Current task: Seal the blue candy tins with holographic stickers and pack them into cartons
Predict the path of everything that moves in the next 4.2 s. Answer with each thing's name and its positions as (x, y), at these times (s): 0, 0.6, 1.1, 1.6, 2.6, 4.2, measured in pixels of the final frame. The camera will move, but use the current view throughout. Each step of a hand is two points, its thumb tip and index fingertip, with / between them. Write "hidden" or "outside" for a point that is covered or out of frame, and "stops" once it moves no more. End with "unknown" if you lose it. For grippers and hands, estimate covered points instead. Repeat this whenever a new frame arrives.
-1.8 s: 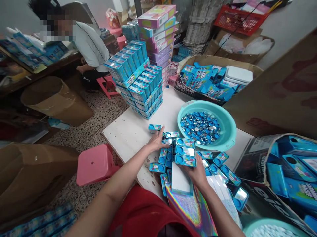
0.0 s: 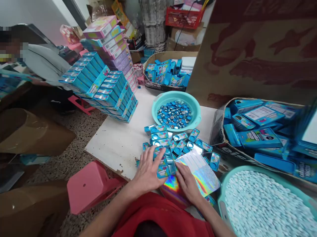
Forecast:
blue display carton of candy tins: (162, 155) (165, 156) (154, 144) (150, 145) stops
holographic sticker sheet: (192, 174) (192, 174) (192, 174) (192, 174) (189, 174) (184, 171)
small bunch of blue candy tins: (163, 166) (168, 166) (153, 159) (151, 158) stops
left hand: (167, 176)/(164, 148) (174, 179)/(167, 151) (145, 137)/(148, 132) (143, 137)/(137, 130) (184, 152)/(185, 155) (142, 123)/(141, 121)
right hand: (177, 172)/(173, 162) (181, 168)/(178, 157) unknown

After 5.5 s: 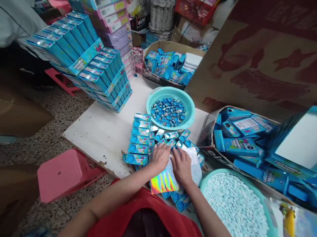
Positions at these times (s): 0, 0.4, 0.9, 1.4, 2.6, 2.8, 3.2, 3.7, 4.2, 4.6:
holographic sticker sheet: (175, 170) (174, 170) (163, 170) (163, 170) (172, 171) stops
holographic sticker strip: hidden (184, 162) (160, 146) (136, 123) (141, 124) stops
holographic sticker strip: hidden hidden hidden hidden hidden hidden (176, 162) (182, 162) (136, 128) (138, 132)
left hand: (166, 150)/(168, 150) (166, 150)/(169, 150) (156, 146)/(159, 148) (133, 123)/(131, 122) (162, 153)/(165, 151) (161, 152)/(164, 152) (161, 153)/(164, 153) (183, 165)/(181, 161) (123, 130)/(126, 129) (135, 131)/(136, 133)
right hand: (172, 157)/(172, 149) (186, 162)/(188, 164) (163, 143)/(165, 147) (142, 123)/(147, 122) (169, 155)/(172, 145) (170, 156)/(169, 148) (177, 160)/(176, 161) (188, 159)/(191, 162) (144, 130)/(146, 132) (141, 133)/(142, 133)

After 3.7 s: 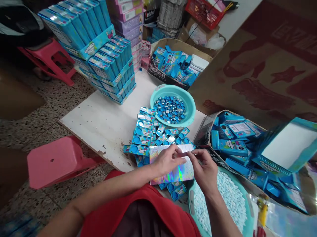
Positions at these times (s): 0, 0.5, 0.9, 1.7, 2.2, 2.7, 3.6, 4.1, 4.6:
holographic sticker strip: (183, 155) (142, 120) (146, 124) stops
holographic sticker strip: hidden hidden hidden hidden hidden hidden (184, 159) (150, 140) (139, 132)
left hand: (184, 158)/(182, 154) (129, 120)/(131, 120) (142, 122)/(142, 124) (135, 124)/(135, 123) (155, 157)/(156, 142) (162, 148)/(162, 146) (166, 145)/(169, 144) (146, 139)/(149, 138) (133, 129)/(133, 128)
right hand: (190, 152)/(191, 155) (151, 122)/(151, 125) (149, 125)/(149, 125) (147, 123)/(154, 123) (177, 138)/(181, 135) (167, 152)/(169, 142) (191, 156)/(192, 159) (157, 139)/(158, 141) (143, 131)/(144, 133)

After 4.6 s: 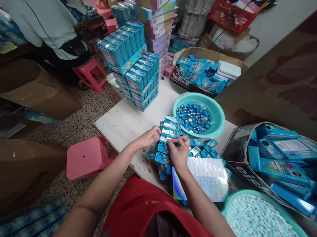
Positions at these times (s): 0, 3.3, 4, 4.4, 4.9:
holographic sticker strip: hidden (188, 169) (164, 149) (164, 148) (166, 147)
left hand: (160, 136)/(160, 135) (190, 173)/(192, 170) (162, 147)/(159, 144) (162, 143)/(158, 142) (157, 150)/(160, 143)

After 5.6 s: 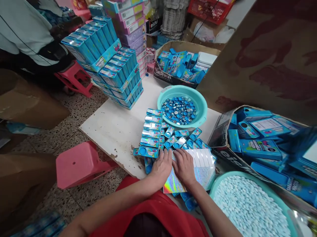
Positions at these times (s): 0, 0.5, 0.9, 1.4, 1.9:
holographic sticker strip: hidden (173, 157) (190, 161) (146, 154) (147, 152)
left hand: (165, 160)/(170, 150) (166, 159)/(169, 154) (180, 161)/(181, 149) (141, 153)/(145, 151) (139, 149)/(139, 148)
right hand: (172, 159)/(172, 151) (174, 161)/(172, 158) (198, 161)/(200, 164) (154, 153)/(156, 155) (151, 150)/(158, 147)

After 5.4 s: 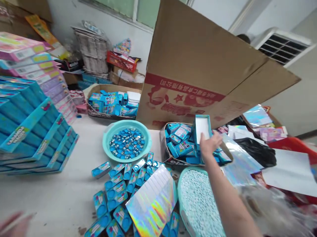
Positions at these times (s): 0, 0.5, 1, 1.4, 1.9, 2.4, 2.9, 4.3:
blue display carton with white interior: (203, 129) (184, 146) (162, 167) (142, 186) (141, 189) (113, 197) outside outside
pair of blue candy tins: hidden hidden (101, 211) (91, 231) (99, 205) (78, 225) outside (55, 220)

